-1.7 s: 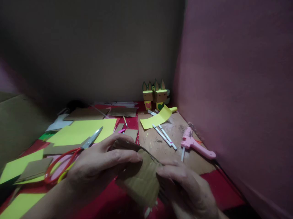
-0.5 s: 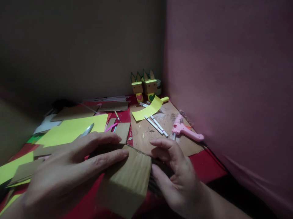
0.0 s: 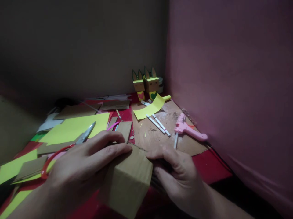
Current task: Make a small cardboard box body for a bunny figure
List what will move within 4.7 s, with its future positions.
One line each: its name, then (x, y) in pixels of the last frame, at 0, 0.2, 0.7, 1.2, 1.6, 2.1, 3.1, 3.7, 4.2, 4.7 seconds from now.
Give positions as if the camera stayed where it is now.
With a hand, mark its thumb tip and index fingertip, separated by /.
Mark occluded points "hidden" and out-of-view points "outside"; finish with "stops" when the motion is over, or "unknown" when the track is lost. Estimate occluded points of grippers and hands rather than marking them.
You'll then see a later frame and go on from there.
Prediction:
small brown cardboard box: (127, 181) (129, 182) (126, 168) (124, 170) (132, 178) (136, 175) (145, 181) (149, 181) (148, 180) (147, 178)
right hand: (158, 163)/(147, 162) (155, 159)/(147, 158) (153, 139)/(145, 138) (160, 143)/(143, 137) (149, 147)/(139, 141) (150, 145)/(143, 147) (160, 206)/(145, 144) (153, 215)/(150, 146) (155, 173)/(146, 154) (159, 164)/(149, 156)

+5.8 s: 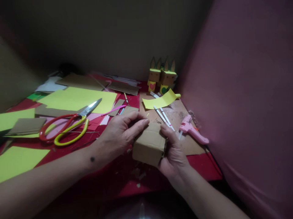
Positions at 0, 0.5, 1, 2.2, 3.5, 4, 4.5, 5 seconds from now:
small brown cardboard box: (150, 144) (142, 125) (143, 124) (144, 125) (144, 128) stops
left hand: (151, 121)/(149, 127) (135, 101)/(137, 114) (145, 131)/(141, 110) (148, 130)/(147, 114) (149, 139)/(149, 115) (140, 133)/(151, 116) (141, 134)/(151, 116) (141, 132)/(148, 117)
right hand: (160, 123)/(151, 126) (146, 107)/(140, 109) (147, 109)/(139, 111) (148, 108)/(142, 112) (145, 110)/(142, 114) (145, 110)/(141, 113) (145, 110)/(140, 115) (144, 110)/(140, 116)

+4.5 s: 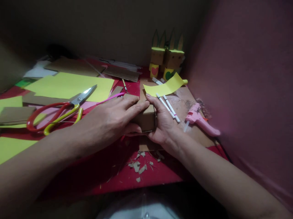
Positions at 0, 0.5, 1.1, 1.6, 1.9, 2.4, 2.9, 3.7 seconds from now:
small brown cardboard box: (143, 118) (143, 119) (142, 120) (145, 113) (144, 114) (145, 113) (150, 110) (152, 109)
left hand: (141, 124)/(151, 103) (140, 122)/(149, 104) (137, 126)/(148, 104) (140, 124)/(142, 96) (137, 119)/(142, 101) (142, 119)/(140, 92) (135, 118)/(144, 95) (137, 114)/(138, 106)
right hand: (145, 96)/(139, 102) (144, 96)/(139, 103) (141, 97)/(138, 101) (149, 93)/(142, 99) (147, 94)/(141, 101) (150, 94)/(141, 98) (156, 93)/(147, 96) (159, 93)/(149, 96)

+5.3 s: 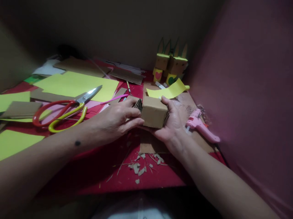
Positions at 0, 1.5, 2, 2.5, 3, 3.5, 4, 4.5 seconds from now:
left hand: (144, 119)/(138, 125) (142, 120)/(140, 122) (140, 117)/(149, 101) (143, 118)/(151, 98) (148, 122)/(149, 88) (151, 124)/(148, 93) (150, 125)/(149, 93) (148, 127)/(149, 94)
right hand: (161, 97)/(151, 101) (159, 97)/(150, 99) (161, 96)/(154, 96) (164, 94)/(157, 94) (162, 96)/(156, 96) (161, 97)/(153, 97) (160, 97)/(153, 97) (160, 96)/(152, 99)

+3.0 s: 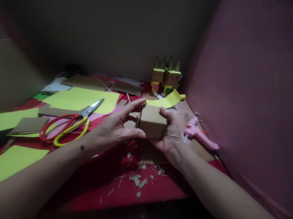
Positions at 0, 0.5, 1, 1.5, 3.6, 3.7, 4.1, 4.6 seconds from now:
small brown cardboard box: (153, 122) (151, 124) (152, 124) (152, 124) (149, 153) (148, 152) (148, 145) (148, 135)
left hand: (147, 133)/(147, 101) (150, 135)/(147, 105) (149, 135)/(147, 106) (147, 137)/(147, 106) (124, 187)/(131, 143) (126, 193)/(132, 140) (134, 168)/(139, 130) (137, 143)/(143, 118)
right hand: (159, 108)/(153, 107) (158, 109)/(151, 109) (158, 108)/(151, 109) (158, 108)/(150, 111) (156, 140)/(160, 114) unknown

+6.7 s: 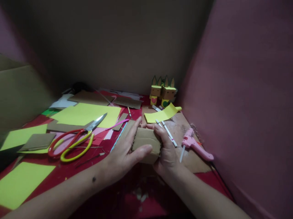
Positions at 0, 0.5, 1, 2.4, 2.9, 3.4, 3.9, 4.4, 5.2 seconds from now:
small brown cardboard box: (146, 145) (144, 141) (144, 142) (145, 141) (146, 142) (147, 141) (147, 142) (149, 142) (151, 139)
left hand: (148, 146)/(145, 117) (150, 146)/(148, 125) (147, 136)/(145, 127) (152, 146)/(148, 131) (152, 150)/(149, 131) (153, 151)/(150, 130) (144, 142)/(152, 130) (145, 144)/(153, 130) (149, 147)/(145, 119)
right hand: (157, 125)/(148, 128) (150, 120)/(145, 125) (148, 124)/(143, 128) (150, 126)/(142, 131) (150, 126)/(144, 131) (150, 125)/(149, 129) (150, 127)/(146, 130) (151, 126)/(144, 130) (155, 125)/(148, 126)

